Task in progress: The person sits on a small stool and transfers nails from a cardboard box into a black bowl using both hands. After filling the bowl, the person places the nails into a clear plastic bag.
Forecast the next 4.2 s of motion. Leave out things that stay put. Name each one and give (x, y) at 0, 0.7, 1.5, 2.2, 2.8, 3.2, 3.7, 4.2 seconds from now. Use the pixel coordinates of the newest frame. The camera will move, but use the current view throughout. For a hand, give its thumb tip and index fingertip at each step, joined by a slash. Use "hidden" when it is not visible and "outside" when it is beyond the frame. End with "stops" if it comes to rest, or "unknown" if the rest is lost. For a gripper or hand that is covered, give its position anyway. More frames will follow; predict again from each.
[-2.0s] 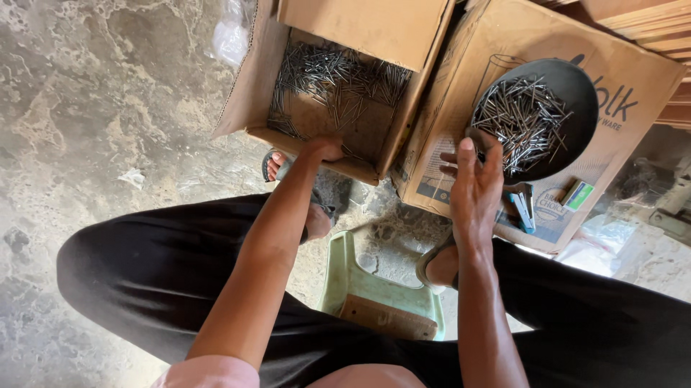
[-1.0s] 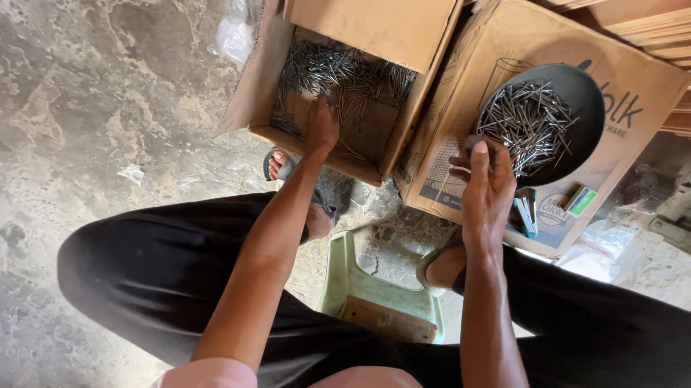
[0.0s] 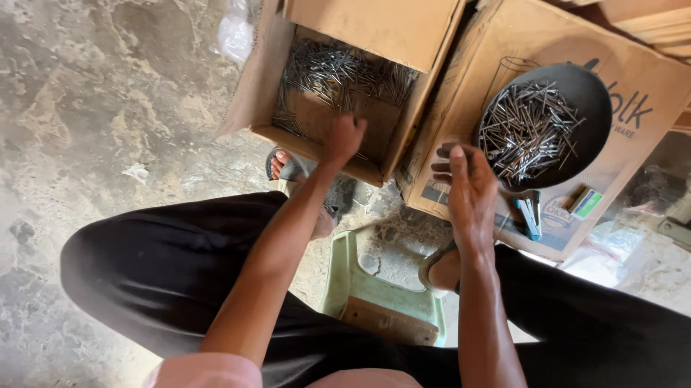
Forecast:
small bunch of metal nails: (348, 116) (519, 168) hidden hidden hidden hidden hidden hidden
small bunch of metal nails: hidden hidden hidden (343, 111) (492, 158) hidden hidden hidden
left hand: (367, 122)/(360, 126) (398, 107)/(397, 109) (337, 130)/(334, 130) (356, 121)/(352, 127) (475, 180)/(488, 161) (350, 139)/(359, 113) (350, 118)/(351, 104) (350, 127)/(351, 117)
right hand: (461, 151)/(447, 147) (553, 163)/(555, 148) (463, 150)/(485, 136) (449, 160)/(459, 146) (513, 149)/(486, 133) (526, 151)/(573, 140) (481, 148)/(504, 133) (482, 153)/(499, 139)

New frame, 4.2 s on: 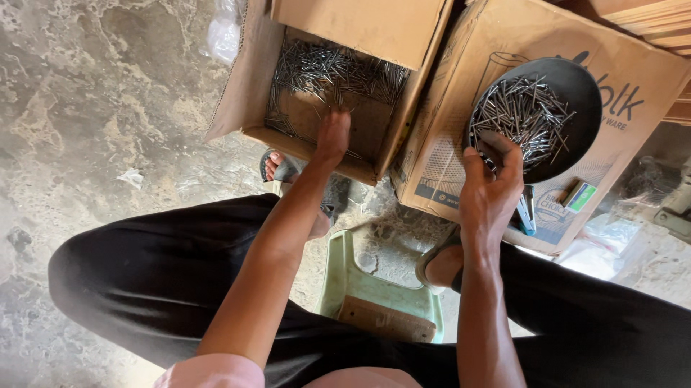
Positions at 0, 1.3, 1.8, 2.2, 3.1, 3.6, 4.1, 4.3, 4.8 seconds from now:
small bunch of metal nails: hidden hidden hidden (332, 111) (479, 157) hidden hidden hidden hidden
left hand: (343, 126)/(344, 116) (339, 124)/(331, 113) (347, 121)/(347, 122) (342, 122)/(340, 125) (469, 165)/(482, 145) (353, 129)/(346, 109) (326, 120)/(313, 109) (339, 114)/(331, 116) (348, 115)/(343, 120)
right hand: (472, 151)/(489, 136) (495, 150)/(515, 139) (437, 157)/(449, 137) (432, 161)/(439, 144) (505, 156)/(479, 137) (524, 155)/(566, 143) (476, 145)/(517, 125) (472, 144)/(510, 125) (463, 151)/(495, 132)

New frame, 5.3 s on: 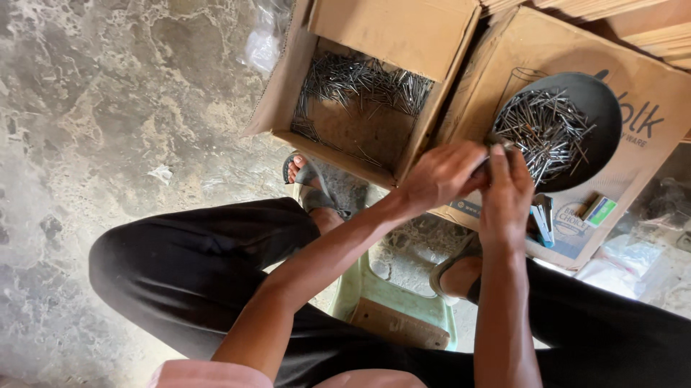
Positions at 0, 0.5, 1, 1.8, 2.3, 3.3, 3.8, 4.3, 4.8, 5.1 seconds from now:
small bunch of metal nails: hidden hidden hidden hidden (382, 103) (526, 171) hidden hidden hidden hidden
small bunch of metal nails: hidden hidden hidden hidden hidden hidden hidden (357, 132) (403, 108) (533, 164)
left hand: (491, 171)/(488, 163) (375, 139)/(373, 121) (375, 124)/(372, 108) (370, 125)/(373, 105) (388, 118)/(386, 101) (386, 110)/(380, 102) (370, 122)/(352, 113) (366, 128)/(360, 114) (425, 111)/(416, 114) (527, 176)/(518, 156)
right hand: (499, 149)/(492, 140) (525, 156)/(575, 146) (474, 153)/(502, 134) (481, 154)/(505, 138) (475, 162)/(492, 143) (567, 164)/(529, 156) (503, 150)/(492, 149) (478, 156)/(462, 152) (483, 157)/(468, 147) (570, 161)/(537, 140)

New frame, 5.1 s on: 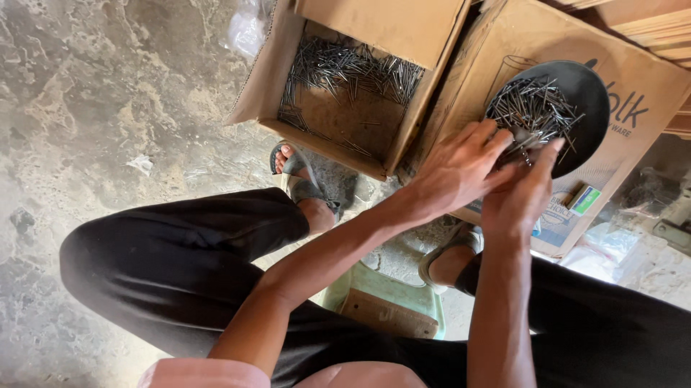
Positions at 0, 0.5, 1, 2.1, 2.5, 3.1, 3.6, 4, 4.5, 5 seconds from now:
small bunch of metal nails: hidden hidden hidden hidden (372, 132) (500, 159) hidden hidden hidden hidden
left hand: (517, 164)/(508, 143) (354, 133)/(365, 109) (369, 132)/(365, 125) (364, 151)/(362, 146) (371, 149)/(375, 126) (490, 135)/(490, 131) (360, 139)/(362, 141) (366, 138)/(374, 138) (345, 137)/(353, 138) (360, 131)/(354, 121)
right hand: (559, 148)/(527, 127) (551, 149)/(551, 140) (536, 140)/(533, 132) (525, 142)/(518, 134) (518, 138)/(510, 130) (533, 144)/(500, 132) (556, 166)/(569, 161) (608, 208)/(620, 197) (544, 200)/(540, 191) (433, 146)/(433, 132)

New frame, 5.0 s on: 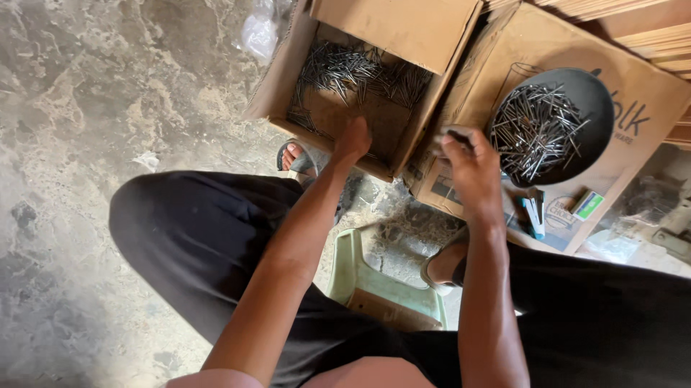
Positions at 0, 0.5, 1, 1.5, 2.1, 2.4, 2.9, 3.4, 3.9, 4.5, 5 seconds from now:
small bunch of metal nails: hidden hidden (348, 97) (392, 100) (531, 164) hidden hidden hidden hidden hidden hidden
small bunch of metal nails: hidden hidden hidden hidden hidden hidden hidden hidden hidden (320, 119) (438, 151)
left hand: (368, 133)/(362, 124) (358, 100)/(353, 91) (350, 115)/(346, 117) (404, 108)/(400, 106) (467, 161)/(454, 147) (459, 147)/(448, 142) (456, 146)/(456, 135) (392, 122)/(388, 126) (322, 128)/(318, 112) (325, 133)/(328, 129) (453, 161)/(454, 145)
right hand: (446, 141)/(446, 128) (434, 137)/(433, 128) (439, 141)/(438, 133) (444, 140)/(447, 131) (567, 159)/(532, 145) (611, 167)/(584, 156) (623, 181)/(593, 160) (586, 169)/(552, 155) (438, 154)/(438, 146) (419, 153)/(415, 148) (474, 131)/(437, 132)

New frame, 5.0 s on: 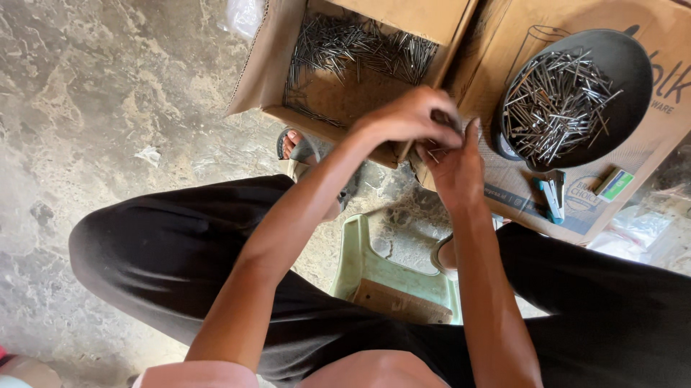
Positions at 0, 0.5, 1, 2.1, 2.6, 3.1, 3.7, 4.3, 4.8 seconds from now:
small bunch of metal nails: (441, 138) (420, 157) (455, 141) hidden hidden hidden hidden hidden hidden
small bunch of metal nails: hidden hidden hidden hidden (331, 127) (412, 71) (534, 141) hidden hidden
left hand: (457, 150)/(459, 131) (338, 120)/(335, 119) (469, 117)/(472, 122) (334, 124)/(334, 123) (338, 127)/(334, 123) (384, 117)/(398, 66) (393, 73)/(393, 64) (322, 115)/(328, 113) (319, 117)/(324, 117)
right hand: (481, 116)/(439, 117) (428, 138)/(419, 136) (495, 118)/(446, 112) (438, 143)/(445, 126) (443, 140)/(451, 126) (473, 122)/(468, 112) (567, 117)/(549, 115) (562, 121)/(582, 112) (562, 123)/(573, 111)

